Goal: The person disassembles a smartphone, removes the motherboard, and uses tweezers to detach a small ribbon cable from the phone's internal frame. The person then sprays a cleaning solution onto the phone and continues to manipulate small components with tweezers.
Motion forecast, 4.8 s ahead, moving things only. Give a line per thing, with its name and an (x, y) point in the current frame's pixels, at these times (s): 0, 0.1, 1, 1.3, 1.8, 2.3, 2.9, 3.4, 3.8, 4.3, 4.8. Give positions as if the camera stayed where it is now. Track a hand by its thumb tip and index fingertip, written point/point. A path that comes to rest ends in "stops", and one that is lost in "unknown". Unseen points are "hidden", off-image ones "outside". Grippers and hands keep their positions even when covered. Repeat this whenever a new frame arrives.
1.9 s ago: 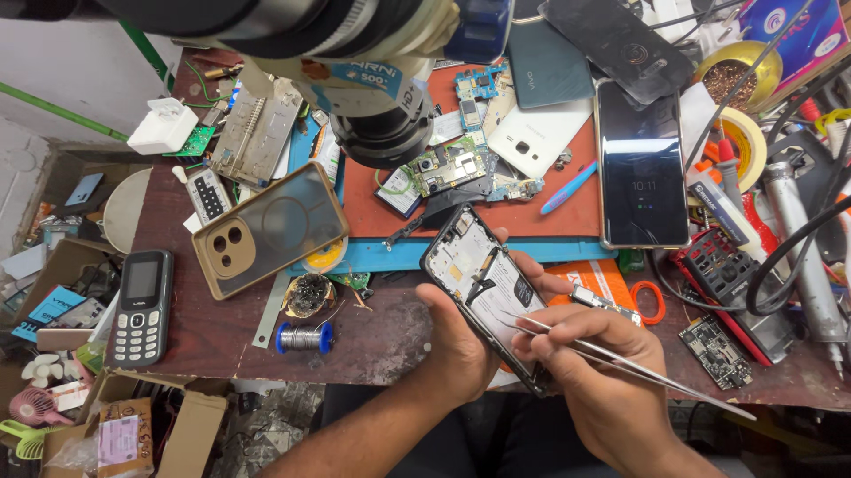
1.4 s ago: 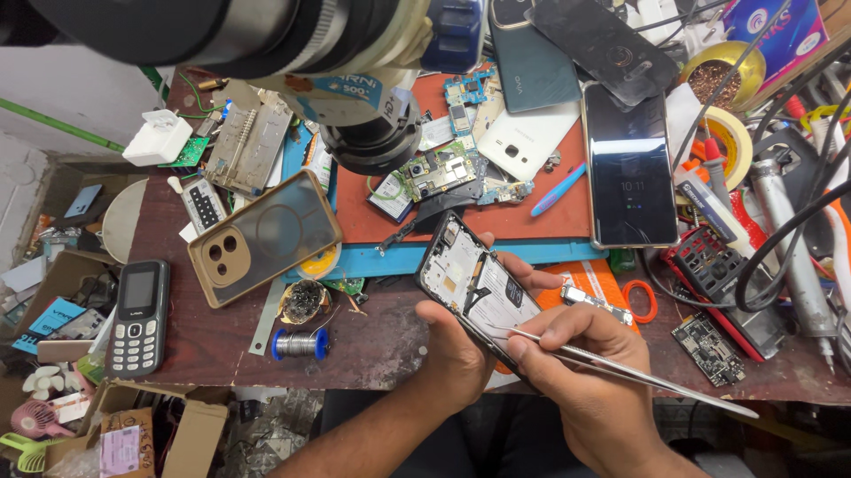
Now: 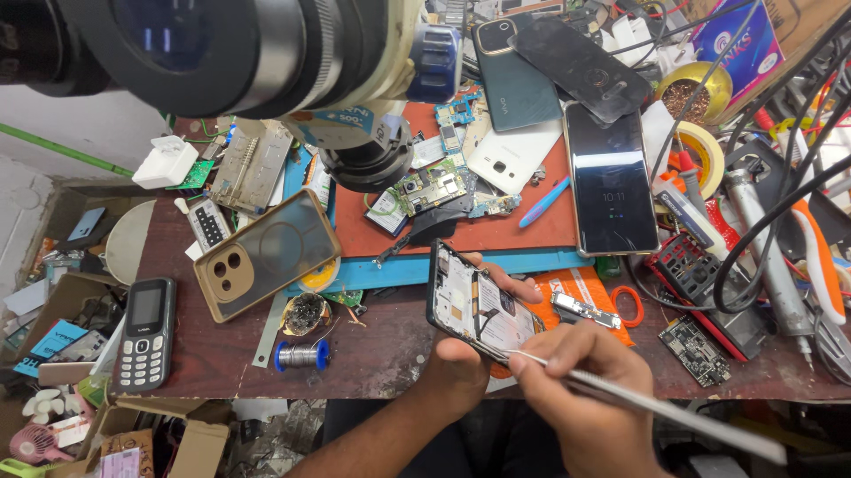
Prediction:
long metal tweezers: (641, 401) (635, 373) (635, 412) (643, 395) (647, 393) (572, 423) (641, 411) (634, 400) (596, 433) (636, 406) (556, 438)
left hand: (445, 358)/(488, 267) (453, 364)/(491, 263) (439, 359)/(484, 261) (449, 362)/(492, 266) (460, 368)/(491, 271) (468, 394)/(484, 276) (431, 361)/(486, 261) (437, 367)/(491, 269) (455, 385)/(482, 275) (463, 383)/(487, 277) (449, 384)/(480, 276)
right hand: (522, 366)/(556, 368) (525, 364)/(558, 361) (519, 363)/(553, 373) (529, 367)/(563, 372) (532, 367)/(564, 369) (518, 370)/(556, 407) (535, 375)/(576, 384) (522, 374)/(566, 376) (508, 384)/(556, 407) (516, 377)/(566, 385) (498, 386)/(545, 430)

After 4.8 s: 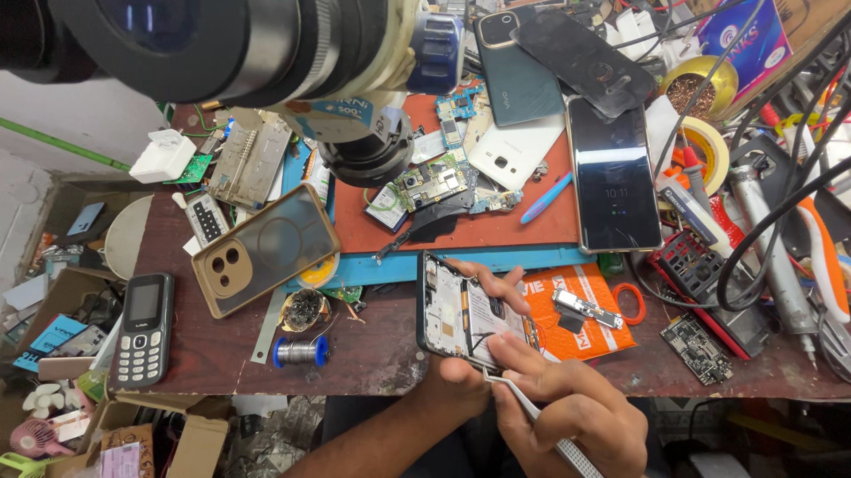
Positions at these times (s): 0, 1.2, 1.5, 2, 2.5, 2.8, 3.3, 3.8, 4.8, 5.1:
opened smartphone frame with battery: (472, 316) (469, 303) (469, 305) (468, 308) (476, 297) (474, 292) (475, 292) (476, 291) (501, 302) (506, 308)
long metal tweezers: (556, 436) (611, 405) (615, 402) (552, 432) (606, 390) (588, 408) (599, 398) (599, 376) (564, 406) (532, 401)
left hand: (449, 381)/(480, 272) (410, 343)/(475, 244) (417, 352)/(477, 249) (423, 365)/(470, 258) (392, 278)/(499, 243) (392, 283)/(499, 251) (397, 298)/(484, 243) (401, 300)/(508, 266) (468, 339)/(515, 264) (477, 352)/(496, 247)
right hand: (498, 383)/(546, 427) (509, 370)/(547, 379) (510, 369)/(548, 378) (490, 376)/(538, 411) (514, 372)/(524, 355) (495, 377)/(498, 353) (503, 368)/(507, 350) (511, 362)/(510, 351) (527, 360)/(535, 342) (531, 372)/(545, 359)

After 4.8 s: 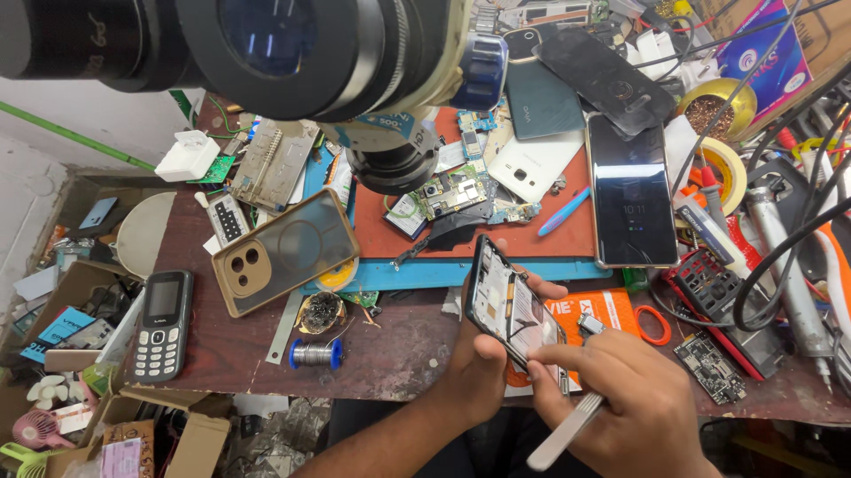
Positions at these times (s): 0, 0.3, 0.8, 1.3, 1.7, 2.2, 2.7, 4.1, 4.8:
long metal tweezers: (574, 420) (541, 413) (523, 384) (536, 382) (543, 377) (551, 350) (551, 364) (543, 358) (568, 329)
left hand: (481, 348)/(527, 276) (490, 361)/(509, 257) (506, 364)/(512, 257) (508, 368)/(514, 256) (506, 363)/(513, 253) (486, 341)/(502, 253) (501, 352)/(512, 252) (491, 353)/(521, 255) (445, 309)/(529, 281)
right hand: (538, 372)/(546, 354) (540, 384)/(555, 371) (534, 381)/(548, 361) (533, 386)/(550, 364) (528, 376)/(556, 361) (548, 365)/(554, 354) (537, 380)/(548, 351) (543, 375)/(546, 348) (553, 353)/(545, 354)

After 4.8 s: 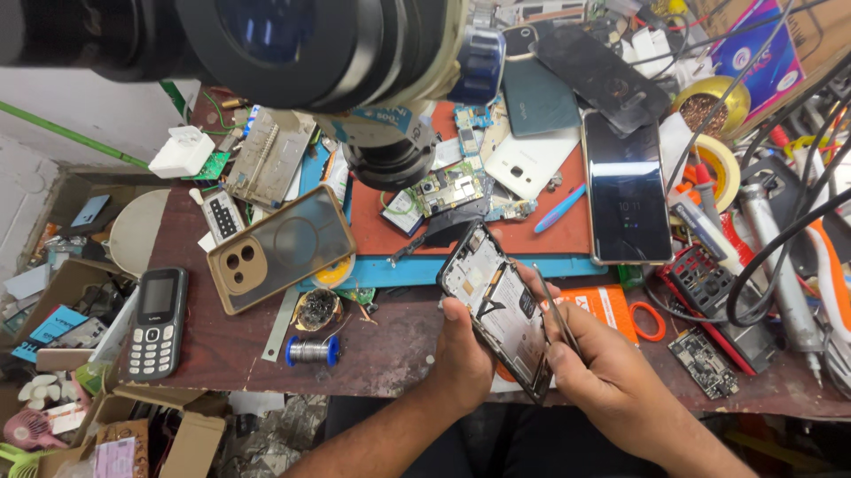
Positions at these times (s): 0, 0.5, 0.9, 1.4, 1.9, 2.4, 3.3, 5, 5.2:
opened smartphone frame with battery: (501, 311) (499, 315) (535, 309) (472, 296) (476, 304) (531, 306) (518, 324) (528, 308) (525, 309)
long metal tweezers: (564, 325) (618, 275) (673, 275) (591, 270) (506, 179) (697, 276) (663, 309) (582, 203) (582, 203)
small silver and black phone module: (597, 325) (597, 325) (597, 325) (509, 248) (449, 196) (455, 215) stops
left hand: (441, 306)/(524, 278) (433, 299)/(526, 280) (476, 285)/(559, 277) (385, 273)/(489, 244) (400, 276)/(494, 261) (463, 285)/(534, 269) (444, 279)/(540, 267) (463, 265)/(545, 265) (464, 272)/(551, 273)
right hand: (549, 349)/(541, 351) (603, 304)/(597, 318) (648, 293)/(638, 302) (570, 266)/(571, 273) (481, 186)/(489, 190) (756, 227)/(700, 241) (683, 283)/(649, 303) outside (566, 370)/(560, 339)

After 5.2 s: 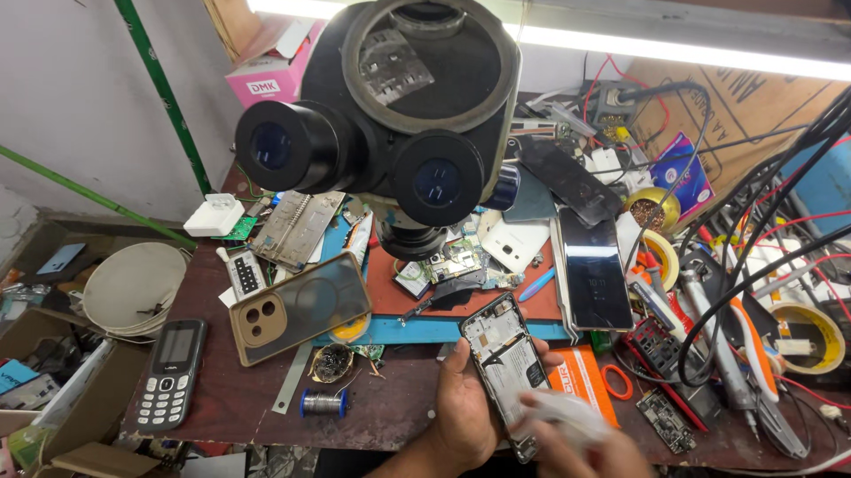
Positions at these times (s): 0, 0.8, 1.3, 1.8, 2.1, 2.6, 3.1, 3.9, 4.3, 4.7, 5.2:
opened smartphone frame with battery: (509, 372) (518, 371) (525, 386) (527, 389) (528, 388) (479, 370) (474, 370) (490, 377) (491, 379) (505, 376) (511, 376)
green spray bottle with white top: (569, 420) (553, 425) (559, 441) (560, 445) (561, 445) outside outside hidden hidden hidden hidden
left hand: (455, 335)/(532, 339) (478, 378)/(539, 344) (502, 425)/(529, 335) (504, 434)/(533, 336) (503, 430)/(534, 336) (413, 345)/(490, 322) (407, 329)/(486, 321) (422, 332)/(507, 330) (423, 331)/(503, 324) (437, 328)/(529, 340) (447, 329)/(532, 333)
right hand: (545, 437)/(538, 406) (537, 432)/(538, 371) (537, 443)/(536, 388) (536, 442)/(538, 388) (545, 446)/(545, 381) outside outside outside outside (753, 390)/(769, 360) (563, 301)/(582, 275)

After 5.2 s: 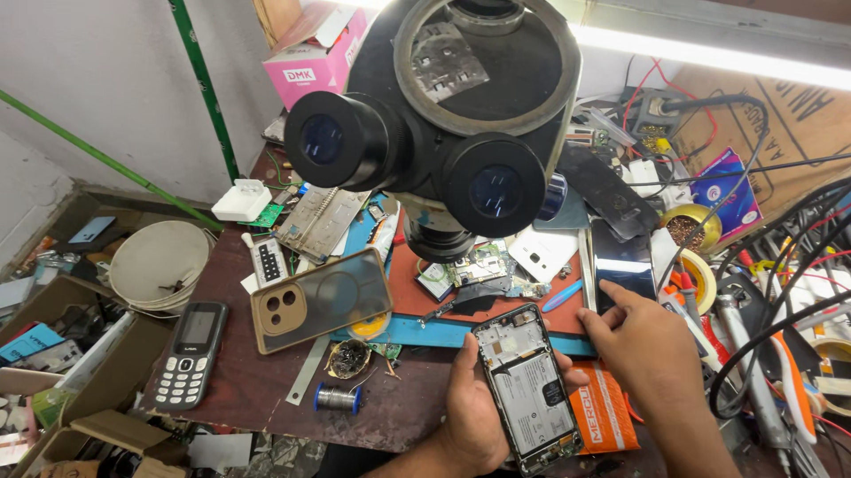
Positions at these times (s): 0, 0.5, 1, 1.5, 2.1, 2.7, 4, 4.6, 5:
opened smartphone frame with battery: (527, 386) (527, 391) (530, 395) (537, 402) (536, 411) (545, 434) (545, 403) stops
long metal tweezers: (586, 276) (588, 280) (584, 284) (665, 316) (634, 383) (633, 392) (600, 411) (621, 413) (616, 416)
left hand: (464, 332)/(552, 344) (463, 335)/(553, 351) (466, 337)/(560, 350) (479, 348)/(563, 349) (473, 363)/(553, 362) (486, 387)/(570, 393) (479, 349)/(564, 353) (491, 348)/(571, 350) (489, 348)/(569, 358)
right hand: (585, 314)/(606, 289) (573, 312)/(597, 290) (574, 344)/(592, 299) (656, 364)/(643, 313) (595, 420)/(640, 386) (581, 430)/(651, 379) (568, 423)/(619, 434) (579, 414)/(630, 424) (577, 417)/(625, 444)

